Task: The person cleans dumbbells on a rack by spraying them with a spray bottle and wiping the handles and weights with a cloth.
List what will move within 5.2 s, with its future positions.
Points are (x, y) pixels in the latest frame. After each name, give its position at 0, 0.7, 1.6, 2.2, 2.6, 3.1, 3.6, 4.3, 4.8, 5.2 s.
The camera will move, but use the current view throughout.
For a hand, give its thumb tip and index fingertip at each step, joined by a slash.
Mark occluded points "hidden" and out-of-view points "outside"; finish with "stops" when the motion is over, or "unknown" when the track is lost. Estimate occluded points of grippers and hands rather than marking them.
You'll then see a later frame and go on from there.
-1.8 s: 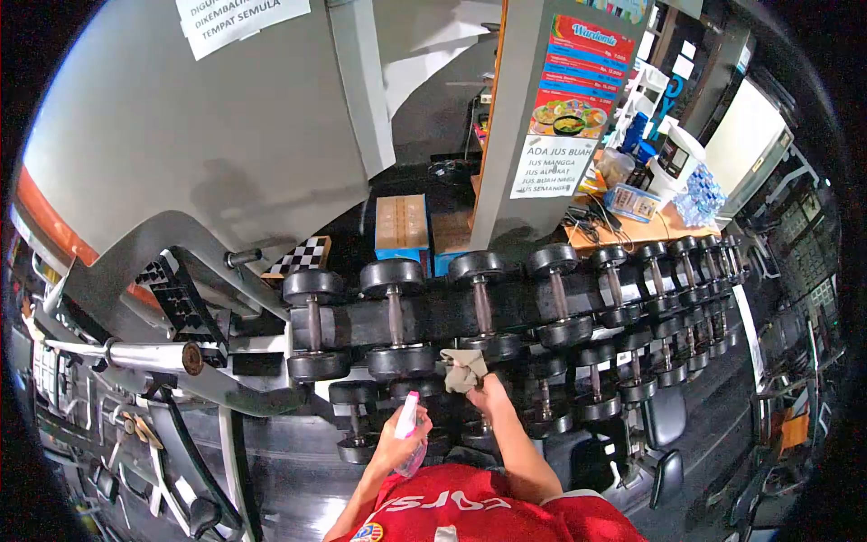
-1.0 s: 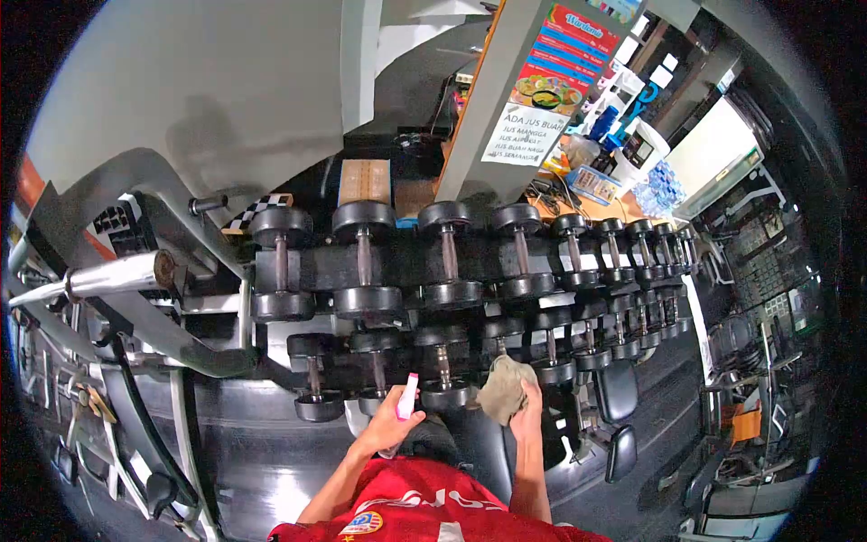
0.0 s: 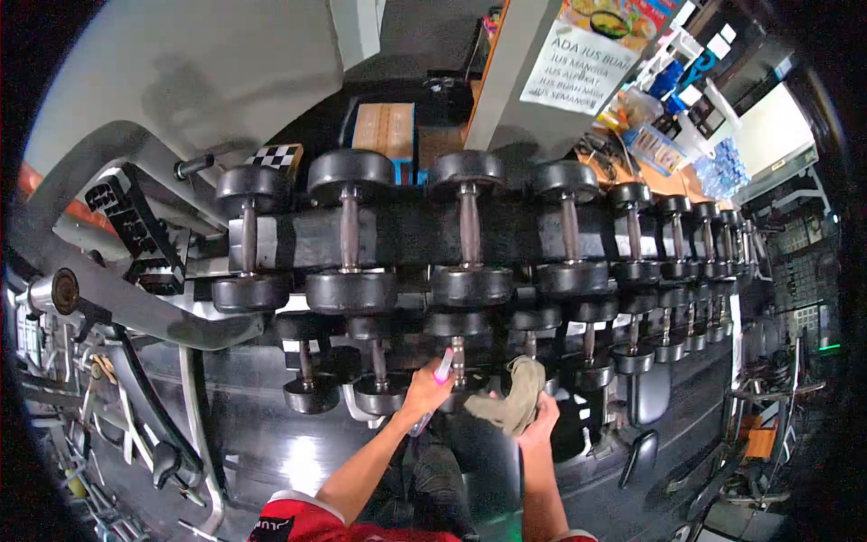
pink and white spray bottle: (435, 385) (438, 387) (399, 412) (388, 422) (387, 414) (390, 413) (393, 411) (403, 415) (404, 426) (392, 423)
beige cleaning cloth: (511, 397) (455, 322) (443, 324) (432, 319) (461, 324) hidden hidden (497, 349) (488, 341) (408, 364)
left hand: (455, 376)/(445, 371) (456, 377)/(449, 373) (415, 404)/(411, 400) (405, 414)/(401, 411) (406, 407)/(402, 404) (406, 407)/(402, 402) (408, 407)/(404, 401) (421, 413)/(418, 407) (420, 422)/(417, 415) (409, 416)/(405, 411)
right hand: (544, 393)/(523, 376) (451, 336)/(444, 322) (436, 341)/(427, 333) (426, 344)/(424, 337) (475, 336)/(467, 329) (491, 298)/(495, 290) (475, 299)/(479, 290) (497, 359)/(496, 347) (490, 338)/(490, 337) (430, 353)/(424, 348)

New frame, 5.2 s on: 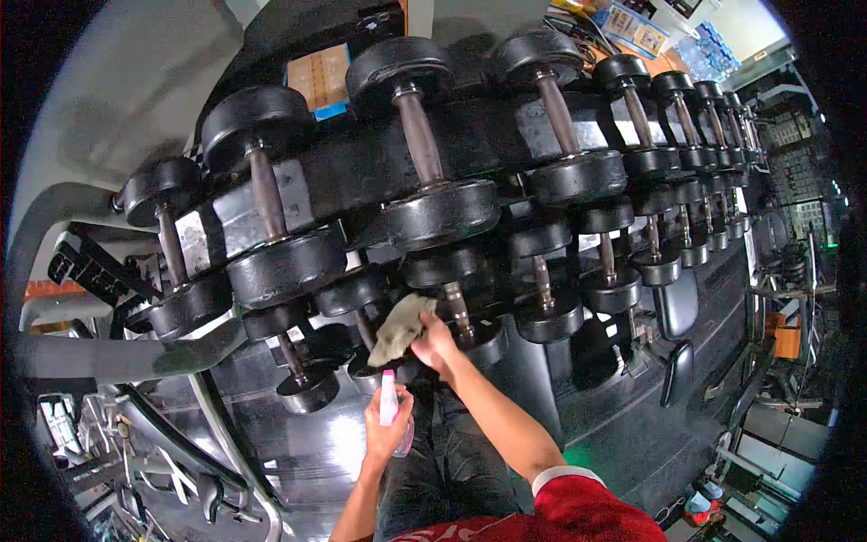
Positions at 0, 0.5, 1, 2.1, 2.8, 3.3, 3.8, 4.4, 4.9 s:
pink and white spray bottle: (392, 411) (392, 411) (396, 401) (407, 401) (454, 391) (453, 402) (427, 415) (409, 420) (404, 420)
beige cleaning cloth: (400, 328) (445, 305) (484, 278) (440, 304) (562, 339) (444, 302) (470, 312) (449, 333) (506, 313)
left hand: (410, 397)/(403, 391) (410, 401)/(403, 394) (416, 392)/(409, 386) (429, 392)/(422, 385) (473, 377)/(463, 378) (473, 394)/(464, 390) (446, 408)/(438, 405) (428, 412)/(421, 409) (422, 414)/(415, 410)
right hand: (421, 309)/(413, 305) (472, 296)/(460, 290) (480, 281)/(485, 269) (441, 327)/(433, 314) (586, 341)/(580, 322) (456, 322)/(444, 308) (477, 312)/(476, 301) (445, 347)/(440, 342) (478, 321)/(480, 320)

